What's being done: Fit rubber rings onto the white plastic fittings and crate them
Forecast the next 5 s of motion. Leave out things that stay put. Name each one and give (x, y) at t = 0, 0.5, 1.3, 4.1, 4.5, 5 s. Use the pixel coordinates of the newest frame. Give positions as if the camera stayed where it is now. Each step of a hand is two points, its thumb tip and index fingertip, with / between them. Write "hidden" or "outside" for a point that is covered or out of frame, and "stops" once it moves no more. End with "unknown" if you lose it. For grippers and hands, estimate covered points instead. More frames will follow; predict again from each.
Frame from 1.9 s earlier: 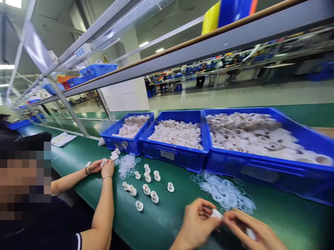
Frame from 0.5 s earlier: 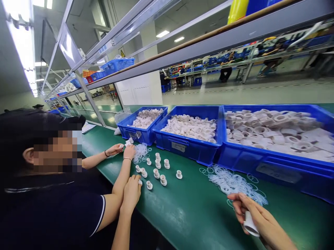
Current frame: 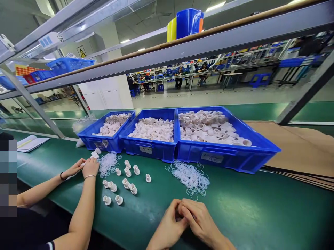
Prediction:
white plastic fitting: (191, 208) (180, 212) (175, 210) hidden (121, 163) (121, 163)
translucent rubber ring: hidden (193, 192) (176, 207) hidden hidden hidden
left hand: (195, 217)/(190, 212) (186, 215)/(184, 209) (180, 215)/(173, 202) (119, 156)/(122, 153) (169, 119)/(170, 123) (178, 180)/(186, 191)
right hand: (181, 207)/(184, 218) (192, 186)/(193, 189) (177, 202)/(179, 210) (203, 184)/(199, 184) (201, 182)/(199, 182) (199, 179)/(199, 183)

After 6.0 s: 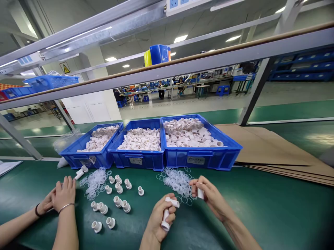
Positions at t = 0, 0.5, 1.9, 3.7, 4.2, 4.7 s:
white plastic fitting: (173, 202) (167, 216) (162, 222) (128, 175) stops
white plastic fitting: (165, 221) (161, 239) outside hidden hidden (172, 233)
white plastic fitting: (200, 192) hidden (175, 215) hidden hidden (188, 205)
translucent rubber ring: hidden (179, 200) (163, 216) hidden hidden hidden
left hand: (154, 191)/(158, 189) (167, 207)/(171, 209) (163, 230)/(163, 226) (119, 170)/(118, 169) (118, 173)/(114, 171) (148, 179)/(148, 188)
right hand: (194, 181)/(198, 188) (187, 202)/(185, 205) (163, 219)/(162, 221) (130, 174)/(128, 173) unknown

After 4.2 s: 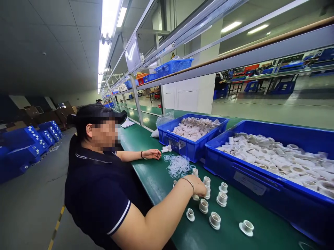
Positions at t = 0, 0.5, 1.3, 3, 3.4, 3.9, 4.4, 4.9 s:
white plastic fitting: hidden outside outside hidden (210, 177) stops
left hand: (217, 178)/(211, 171) (319, 246)/outside outside unknown

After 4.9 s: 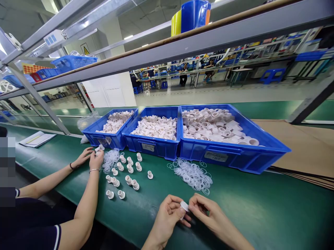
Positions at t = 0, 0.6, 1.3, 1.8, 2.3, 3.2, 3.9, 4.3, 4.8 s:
white plastic fitting: (184, 207) (185, 217) (129, 194) (131, 197) (133, 201) stops
white plastic fitting: hidden hidden hidden hidden (177, 138) (186, 209) (188, 204) (156, 161) hidden
translucent rubber ring: hidden (191, 194) (192, 193) (194, 191) (196, 190) (187, 204) (188, 200) hidden hidden
left hand: (186, 209)/(183, 204) (180, 208)/(185, 209) (144, 186)/(141, 179) (173, 131)/(169, 130) (175, 138)/(174, 133) (191, 210)/(190, 202) (188, 204)/(185, 203) (158, 162)/(160, 161) (159, 140)/(159, 140)
right hand: (189, 203)/(193, 213) (193, 194)/(195, 201) (194, 193)/(197, 200) unknown

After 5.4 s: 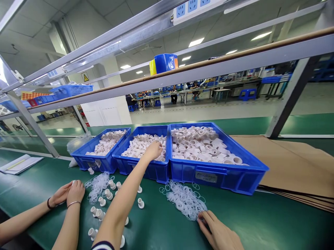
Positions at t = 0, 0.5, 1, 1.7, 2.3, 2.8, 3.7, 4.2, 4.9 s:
white plastic fitting: hidden (179, 228) (186, 236) (180, 230) (177, 232) outside (140, 203) stops
translucent rubber ring: hidden (200, 209) (185, 223) (181, 221) (176, 229) (180, 247) hidden hidden hidden
translucent rubber ring: hidden hidden hidden hidden hidden hidden (188, 229) (189, 227) (173, 238)
left hand: (165, 149)/(164, 149) (183, 230)/(178, 219) (189, 236)/(184, 223) (182, 232)/(181, 224) (177, 233)/(176, 228) (172, 246)/(177, 243) (140, 161)/(140, 160) (149, 150)/(147, 148) outside/(165, 234)
right hand: (200, 219)/(200, 221) (201, 212)/(201, 215) (189, 219)/(189, 224) (186, 220)/(185, 220) (180, 232)/(184, 241) (180, 244)/outside (188, 225)/(189, 226) (190, 230)/(189, 227) (174, 234)/(175, 236)

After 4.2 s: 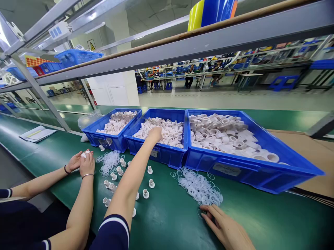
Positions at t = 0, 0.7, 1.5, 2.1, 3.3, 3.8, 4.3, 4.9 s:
white plastic fitting: hidden (180, 235) (173, 235) (177, 236) (130, 210) (103, 205) (117, 205) (117, 205)
translucent rubber ring: (201, 212) (187, 222) (173, 233) (178, 233) (135, 209) hidden hidden hidden
left hand: (163, 134)/(162, 132) (183, 238)/(179, 217) (168, 216)/(163, 213) (167, 190)/(163, 189) (130, 214)/(131, 208) (97, 190)/(99, 185) (124, 164)/(123, 161) (148, 134)/(145, 133)
right hand: (203, 215)/(200, 212) (190, 219)/(188, 220) (173, 235)/(176, 238) (177, 237)/(175, 237) unknown

